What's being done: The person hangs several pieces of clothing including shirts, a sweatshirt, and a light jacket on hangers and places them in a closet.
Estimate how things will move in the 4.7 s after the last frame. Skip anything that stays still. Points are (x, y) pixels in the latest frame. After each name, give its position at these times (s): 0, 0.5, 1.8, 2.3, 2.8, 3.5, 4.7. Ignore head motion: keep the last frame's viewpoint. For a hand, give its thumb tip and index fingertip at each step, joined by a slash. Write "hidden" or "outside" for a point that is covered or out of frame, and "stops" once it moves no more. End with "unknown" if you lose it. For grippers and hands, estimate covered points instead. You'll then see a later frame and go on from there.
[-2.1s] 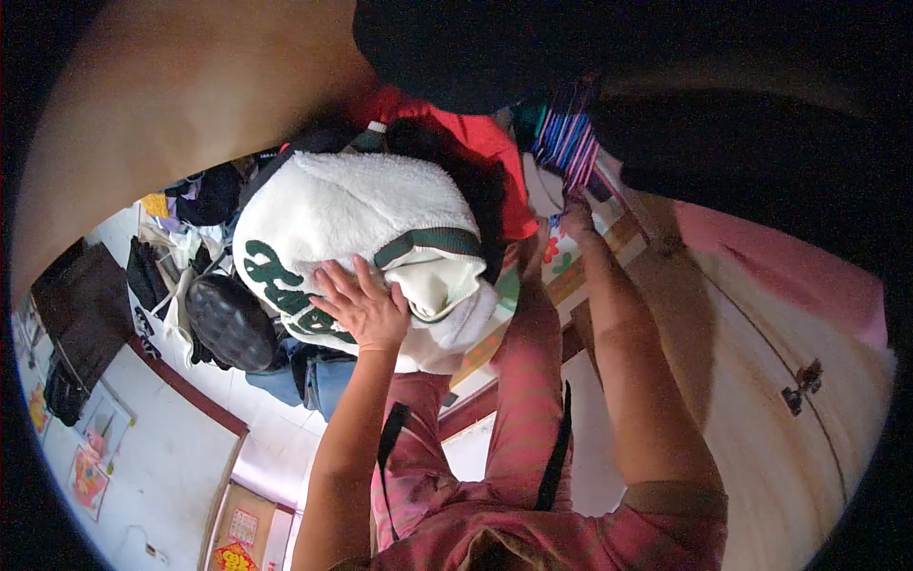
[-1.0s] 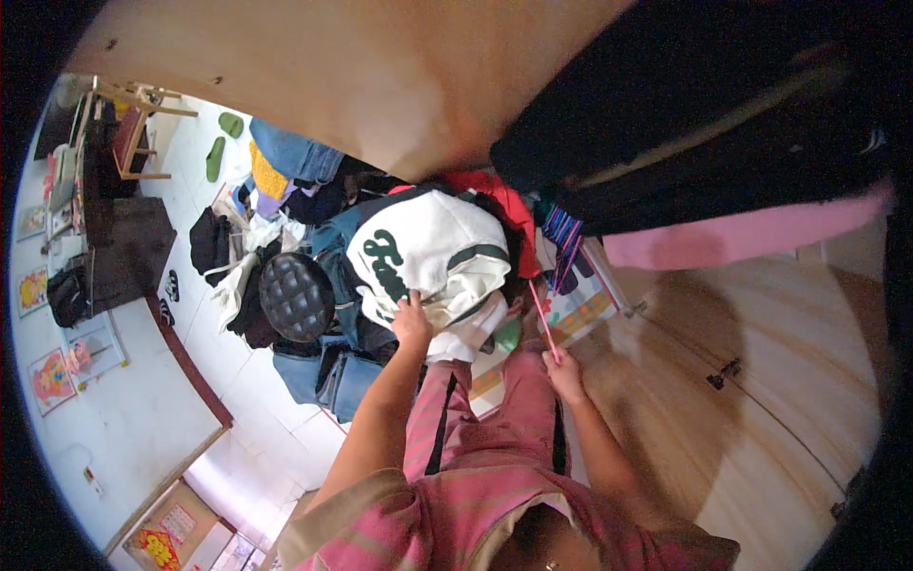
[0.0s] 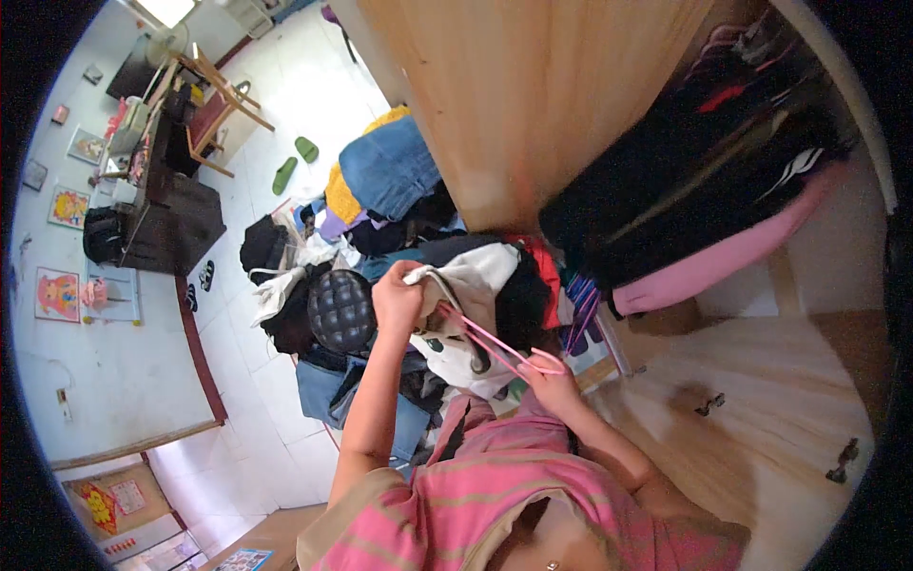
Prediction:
white fleece jacket with green lettering: (464, 314) (284, 329) (343, 326) (363, 367) (428, 355) (333, 355) (362, 421)
pink plastic hanger: (492, 343) (446, 326) (467, 333) (451, 360) (483, 368) (460, 345) (374, 324)
left hand: (421, 276)/(418, 269) (158, 319)/(136, 299) (403, 412)/(386, 399) (421, 346)/(386, 353) (411, 358)/(402, 357) (352, 382)/(337, 377) (272, 419)/(290, 422)
right hand: (525, 365)/(527, 366) (512, 356)/(513, 352) (424, 339)/(418, 335) (427, 376)/(421, 369) (438, 380)/(435, 375) (425, 361)/(423, 357) (434, 401)/(428, 394)

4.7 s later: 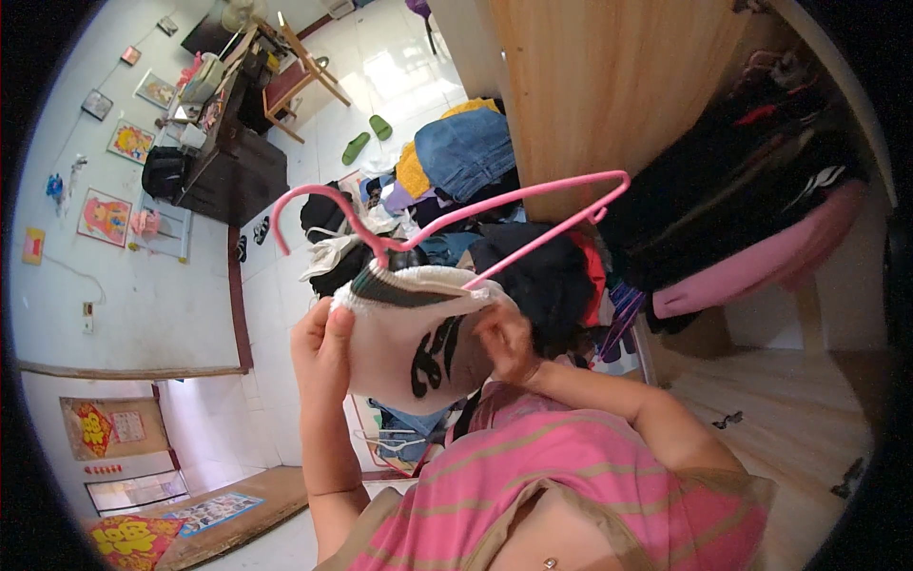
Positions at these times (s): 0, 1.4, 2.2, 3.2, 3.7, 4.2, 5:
white fleece jacket with green lettering: (414, 343) (472, 301) (483, 278) (678, 368) (723, 421) (765, 332) (757, 264)
pink plastic hanger: (456, 236) (419, 258) (468, 237) (736, 513) (796, 487) (884, 304) hidden
left hand: (342, 301)/(354, 315) (314, 300)/(306, 313) (404, 281)/(379, 277) (634, 247)/(637, 248) (696, 412)/(719, 387) (758, 359)/(773, 312) (750, 263)/(743, 250)
right hand: (484, 336)/(480, 328) (597, 194)/(581, 186) (579, 269)/(576, 208) (702, 539)/(724, 538) (770, 524)/(777, 506) (867, 327)/(865, 319) (853, 214)/(862, 221)

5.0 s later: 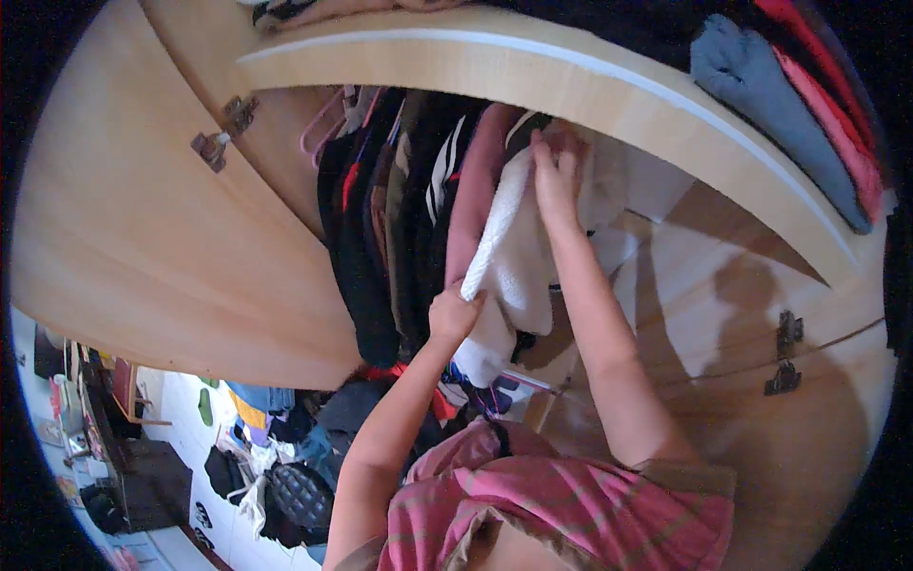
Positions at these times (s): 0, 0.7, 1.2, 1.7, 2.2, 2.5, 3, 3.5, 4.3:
white fleece jacket with green lettering: (514, 257) (518, 251) (511, 245) (537, 269) (542, 342) stops
purple plastic hanger: hidden hidden hidden hidden hidden hidden hidden (501, 402) (470, 430)
left hand: (482, 292)/(470, 285) (501, 282)/(475, 248) (475, 261)/(458, 247) (457, 379)/(452, 373) (416, 462)/(408, 453) (398, 453)/(376, 426) (409, 450)/(384, 432) (406, 449)/(380, 427) (382, 438)/(381, 427)
right hand: (531, 135)/(556, 120) (550, 175)/(560, 155) (551, 118)/(551, 102) (530, 392)/(529, 390) (509, 415)/(507, 413) (489, 411)/(491, 409) (496, 400)/(497, 395) (503, 396)/(502, 390) (480, 447)/(483, 445)

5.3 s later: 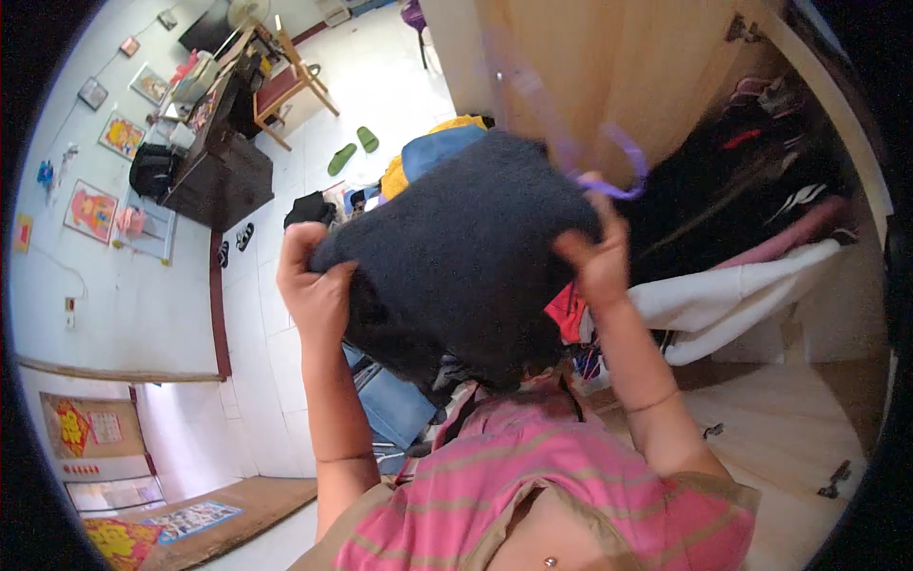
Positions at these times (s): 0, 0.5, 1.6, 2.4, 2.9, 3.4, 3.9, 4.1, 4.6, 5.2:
black wool coat: (456, 257) (508, 233) (425, 318) (441, 333) (452, 319) (420, 359) (407, 355) (381, 369) (378, 371) (405, 357)
purple plastic hanger: (571, 143) (636, 74) (506, 272) (378, 205) (410, 184) (456, 308) (435, 301) (432, 358) (435, 284) (474, 352)
left hand: (356, 252)/(332, 246) (425, 259)/(403, 253) (352, 264)/(366, 261) (347, 328)/(321, 308) (386, 316)/(393, 319) (377, 312)/(393, 311) (343, 327)/(368, 312) (314, 327)/(338, 316) (286, 342)/(307, 328) (365, 332)/(368, 318)
right hand: (545, 238)/(563, 186) (548, 119)/(565, 114) (497, 342)/(501, 292) (416, 259)/(435, 250) (424, 227)/(430, 209) (454, 352)/(457, 332) (448, 374)/(434, 344) (446, 390)/(445, 380) (463, 328)/(460, 324) (498, 354)/(510, 344)

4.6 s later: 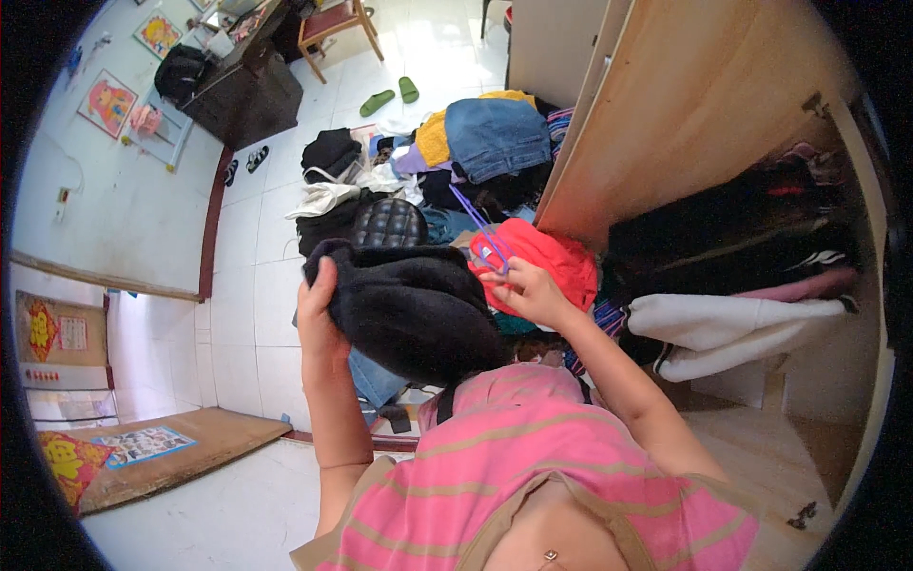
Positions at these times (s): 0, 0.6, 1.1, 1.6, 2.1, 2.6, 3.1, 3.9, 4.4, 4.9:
black wool coat: (414, 311) (430, 306) (467, 275) (471, 254) (497, 287) (418, 282) (343, 322) (437, 185) (417, 216) (422, 234)
purple plastic hanger: (482, 236) (507, 315) (509, 278) (578, 313) (543, 286) (472, 170) (380, 173) (373, 253) (375, 211) (382, 227)
left hand: (317, 256)/(342, 246) (395, 268)/(398, 255) (468, 309)/(458, 295) (440, 311)/(415, 262) (506, 319)/(485, 276) (330, 241)/(346, 217) (211, 309)/(258, 271) (319, 301)/(299, 283) (340, 271)/(331, 252) (338, 277)/(325, 263)
right hand: (501, 288)/(497, 283) (532, 322)/(546, 315) (497, 289)/(499, 280) (534, 312)/(530, 290) (524, 299)/(524, 280) (500, 283)/(504, 274) (407, 323)/(406, 300) (542, 31)/(515, 73) (541, 197)/(555, 169) (528, 163)/(535, 151)

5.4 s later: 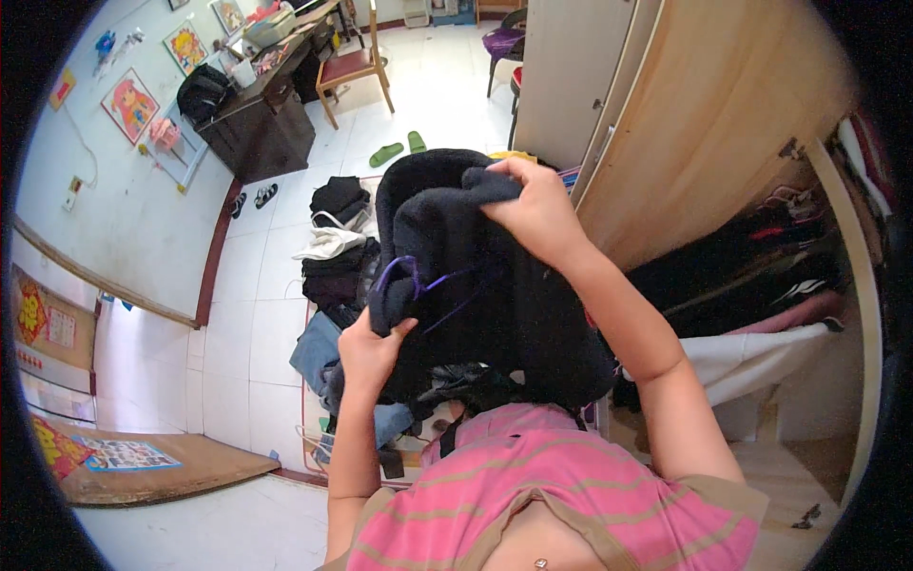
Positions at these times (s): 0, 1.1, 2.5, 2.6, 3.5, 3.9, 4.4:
black wool coat: (478, 285) (444, 298) (588, 279) (608, 285) (637, 304) (642, 307) (637, 349)
purple plastic hanger: (435, 288) (491, 260) (651, 258) (663, 267) (677, 300) (674, 305) (689, 304)
left hand: (404, 319)/(385, 306) (321, 265)/(348, 259) (565, 402)/(551, 320) (574, 418)/(581, 341) (602, 454)/(623, 460) (618, 423)/(627, 421) (610, 330)/(614, 324)
right hand: (488, 202)/(494, 178) (501, 266)/(539, 269) (662, 185)/(649, 205) (676, 185)/(664, 204) (700, 235)/(702, 252) (696, 245)/(702, 269) (698, 300)/(697, 328)

